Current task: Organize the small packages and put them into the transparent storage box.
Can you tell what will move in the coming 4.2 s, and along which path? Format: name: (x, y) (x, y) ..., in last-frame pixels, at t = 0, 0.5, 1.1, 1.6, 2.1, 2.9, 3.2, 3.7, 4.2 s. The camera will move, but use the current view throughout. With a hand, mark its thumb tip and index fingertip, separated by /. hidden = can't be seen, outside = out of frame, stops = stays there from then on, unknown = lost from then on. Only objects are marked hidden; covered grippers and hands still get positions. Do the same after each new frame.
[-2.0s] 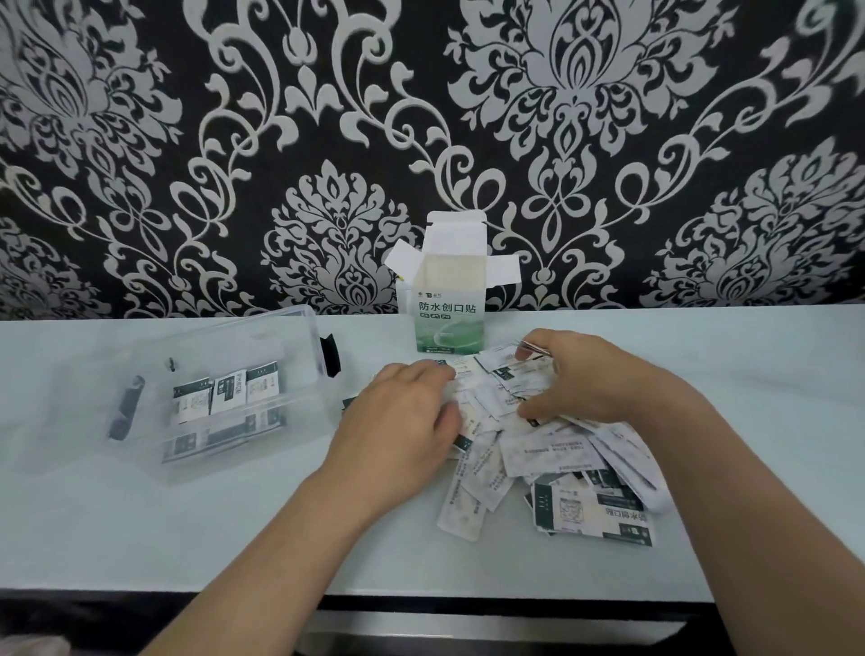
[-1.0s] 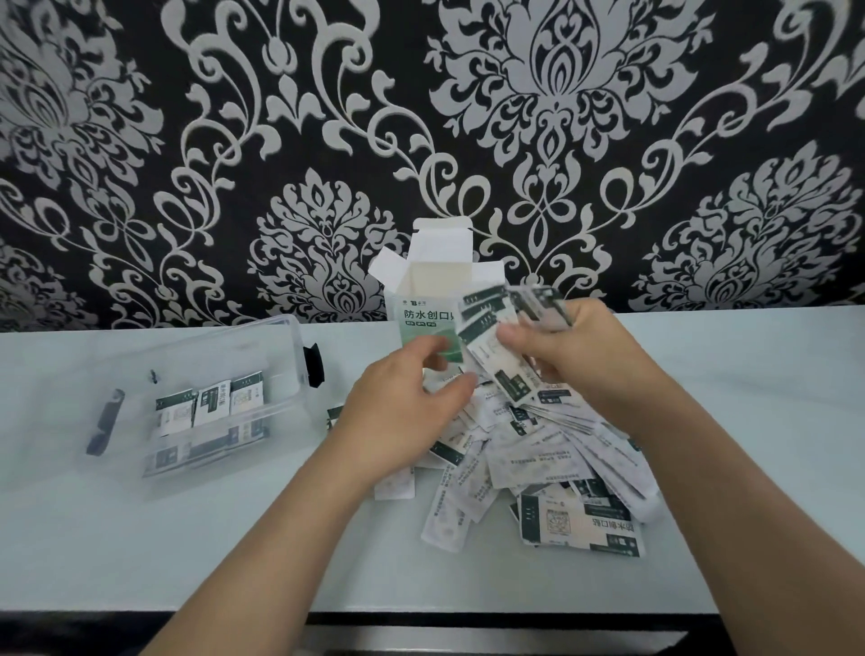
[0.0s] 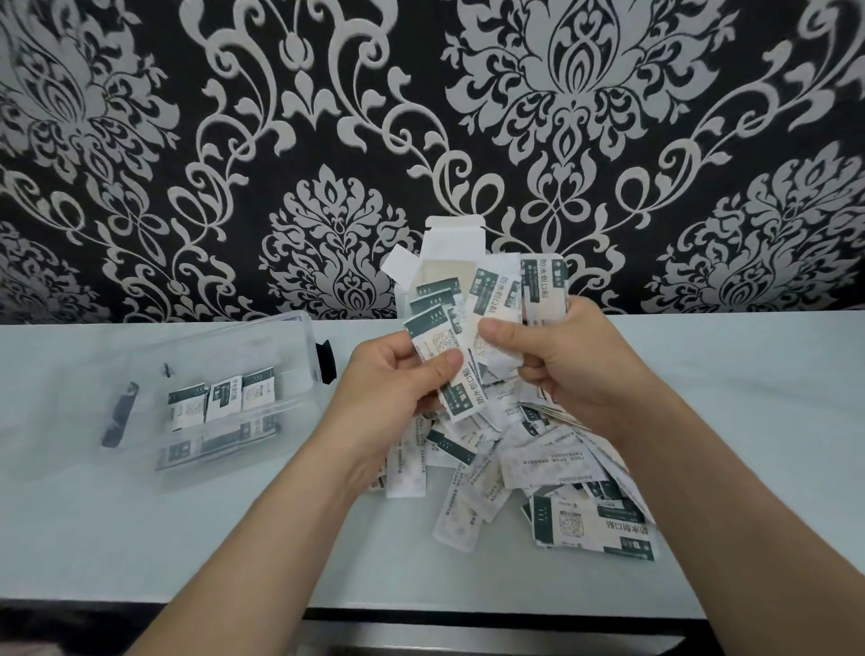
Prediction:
first bunch of white-and-green bandage packets: (473, 331) (465, 322) (461, 344) (415, 309) (459, 329) (455, 362) (459, 360) (467, 374) (454, 360)
left hand: (461, 357)/(468, 336) (451, 333)/(453, 307) (489, 358)/(479, 322) (420, 323)/(433, 328) (461, 365)/(444, 297) (493, 430)/(463, 282) (488, 421)/(473, 301) (443, 363)/(470, 346) (449, 356)/(474, 317)
right hand: (480, 334)/(481, 324) (431, 331)/(434, 331) (458, 280)/(424, 317) (496, 274)/(485, 308) (423, 329)/(409, 329) (428, 380)/(431, 378) (425, 364)/(414, 354) (443, 323)/(426, 349) (463, 317)/(444, 331)

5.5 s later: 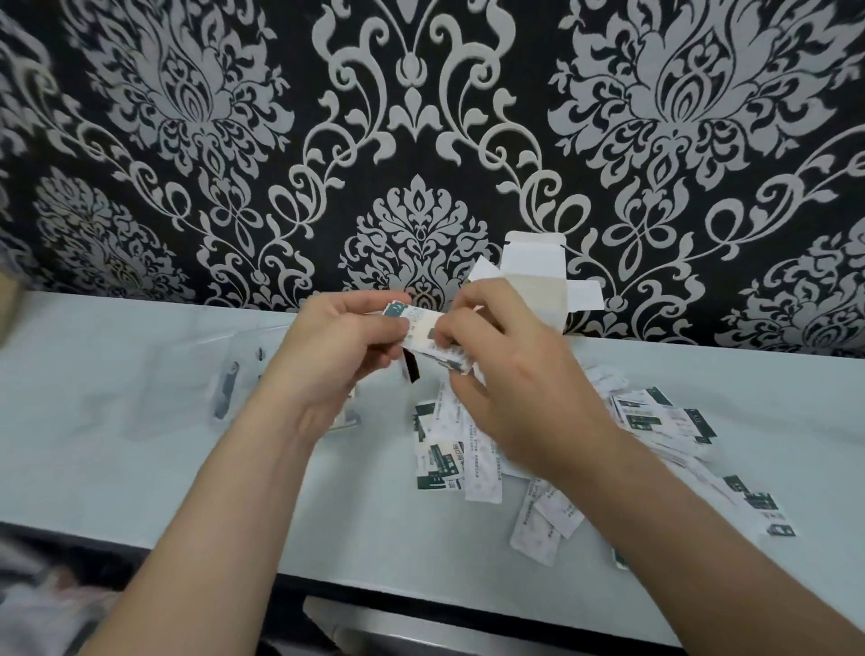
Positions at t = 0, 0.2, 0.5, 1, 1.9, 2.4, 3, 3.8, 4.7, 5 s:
first bunch of white-and-green bandage packets: (427, 335) (362, 339) (350, 338) (342, 372) (367, 383) (373, 379) stops
second bunch of white-and-green bandage packets: hidden hidden hidden hidden hidden hidden (505, 403) (507, 378) (507, 348) (536, 347)
left hand: (404, 331)/(417, 307) (341, 337)/(359, 321) (317, 348)/(332, 331) (302, 390)/(326, 405) (329, 370)/(356, 392) (500, 443)/(492, 410) (499, 427)/(494, 381) (505, 401)/(494, 407) (503, 357)/(489, 360) (540, 378)/(534, 354)
right hand: (464, 360)/(451, 345) (385, 349)/(369, 344) (356, 324)/(349, 329) (367, 364)/(352, 373) (346, 334)/(369, 334) (509, 451)/(485, 409) (523, 407)/(506, 383) (554, 393)/(533, 379) (495, 324)/(467, 358) (502, 348)/(485, 356)

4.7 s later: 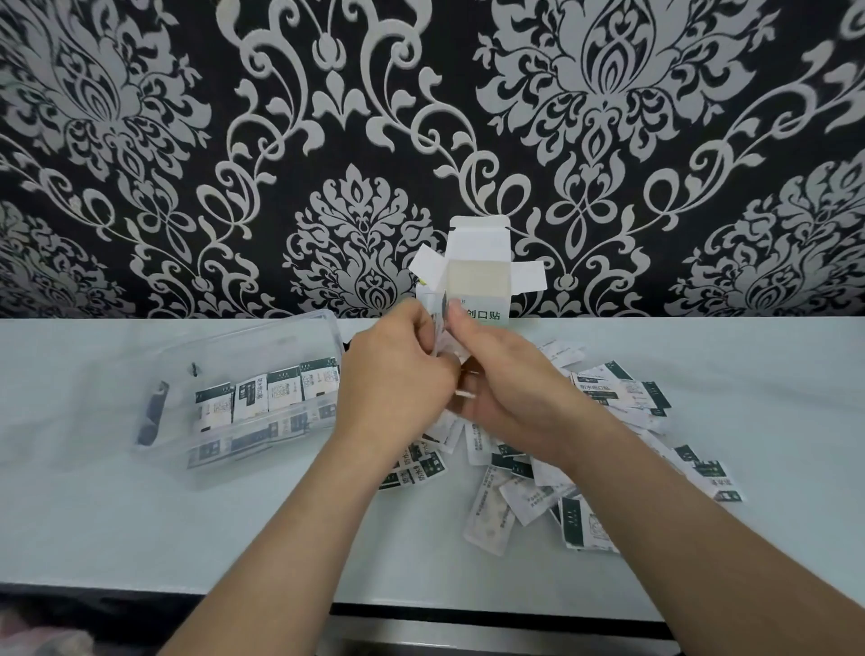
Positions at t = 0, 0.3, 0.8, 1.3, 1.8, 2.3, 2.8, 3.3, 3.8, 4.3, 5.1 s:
second bunch of white-and-green bandage packets: (446, 338) (477, 334) (493, 407) (509, 362) (493, 389) (485, 361) (510, 352) (505, 357) (487, 354) (494, 407) (470, 381)
left hand: (445, 347)/(428, 352) (483, 365)/(475, 341) (519, 456)/(543, 327) (467, 404)/(449, 362) (476, 409)/(437, 377) (451, 369)/(458, 318) (448, 353)/(444, 307) (455, 364)/(498, 367) (470, 360)/(470, 308) (524, 459)/(520, 290) (471, 335)/(471, 344)
right hand: (428, 314)/(408, 351) (444, 338)/(428, 348) (451, 385)/(423, 381) (502, 375)/(467, 346) (474, 410)/(481, 379) (473, 381)/(469, 360) (513, 341)/(524, 333) (485, 335)/(464, 342) (455, 317)/(435, 322) (446, 376)/(427, 372) (454, 392)/(424, 383)

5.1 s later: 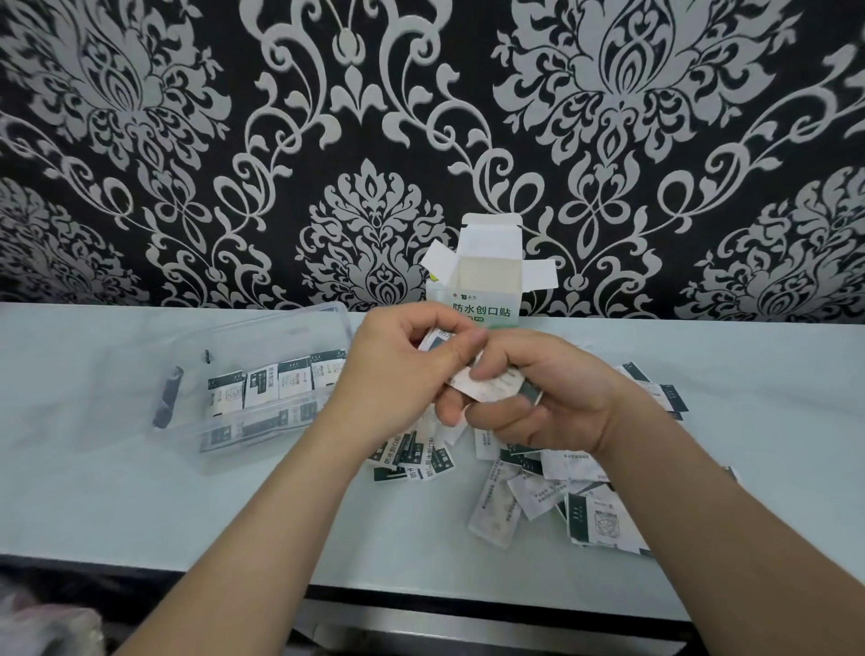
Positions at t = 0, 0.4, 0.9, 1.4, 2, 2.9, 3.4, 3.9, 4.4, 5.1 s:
second bunch of white-and-green bandage packets: (480, 375) (447, 365) (459, 348) (468, 368) (366, 345) (215, 389) (213, 395) (217, 394) stops
third bunch of white-and-green bandage packets: hidden hidden hidden hidden hidden hidden hidden hidden (465, 415) (465, 376)
left hand: (482, 329)/(482, 338) (444, 330)/(448, 339) (511, 427)/(479, 256) (492, 421)/(490, 312) (337, 328)/(335, 299) (190, 353)/(207, 341) (184, 349)/(202, 340) (214, 362)/(236, 368) (454, 464)/(431, 412) (461, 374)/(467, 364)
right hand: (464, 384)/(434, 374) (419, 402)/(456, 381) (453, 343)/(442, 350) (453, 335)/(430, 353) (357, 341)/(346, 348) (205, 393)/(231, 379) (239, 387)/(237, 382) (261, 349)/(245, 356) (475, 468)/(452, 386) (432, 326)/(409, 365)

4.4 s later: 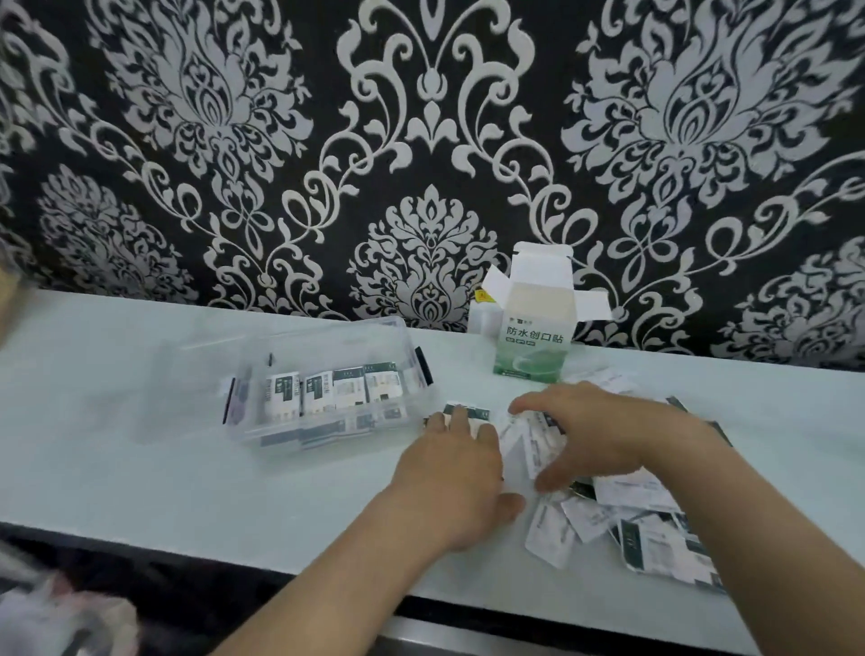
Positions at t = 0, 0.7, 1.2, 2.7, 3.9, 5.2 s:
third bunch of white-and-green bandage packets: (520, 436) (535, 398) (575, 411) (617, 396) (601, 418) (583, 411)
left hand: (509, 483)/(483, 430) (533, 396)/(534, 387) (571, 455)/(531, 411) (552, 333)/(557, 329) (555, 361)/(555, 353) (568, 410)/(580, 394)
right hand: (531, 488)/(505, 406) (506, 349)/(477, 383) (551, 436)/(554, 405) (599, 320)/(579, 357) (567, 353)/(561, 374) (559, 396)/(554, 413)

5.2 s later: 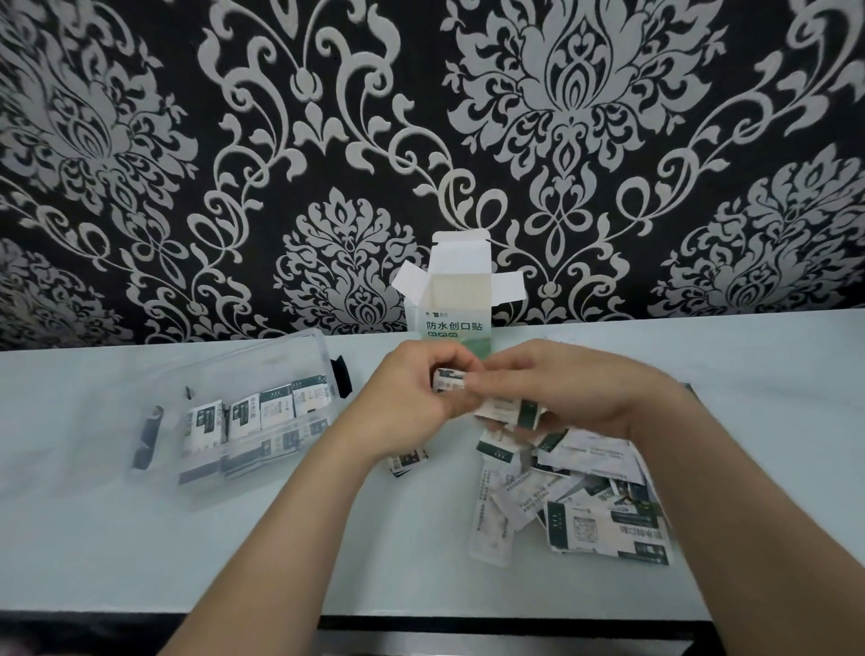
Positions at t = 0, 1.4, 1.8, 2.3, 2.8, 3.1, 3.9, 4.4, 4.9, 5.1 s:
third bunch of white-and-green bandage packets: (489, 399) (468, 390) (460, 378) (456, 375) (421, 375) (434, 356) (423, 371) (325, 371) (194, 391) (225, 394)
left hand: (480, 399)/(487, 381) (464, 379)/(451, 299) (492, 416)/(477, 328) (445, 342)/(457, 336) (423, 350)/(432, 330) (461, 363)/(418, 278) (430, 342)/(416, 301) (321, 361)/(335, 345) (202, 384)/(210, 359) (158, 384)/(174, 373)
right hand: (460, 388)/(464, 405) (452, 365)/(428, 376) (446, 383)/(419, 374) (442, 339)/(414, 359) (415, 417)/(452, 403) (422, 375)/(441, 383) (421, 383)/(427, 390) (336, 407)/(365, 395) (197, 413)/(220, 404) (211, 401)/(232, 398)

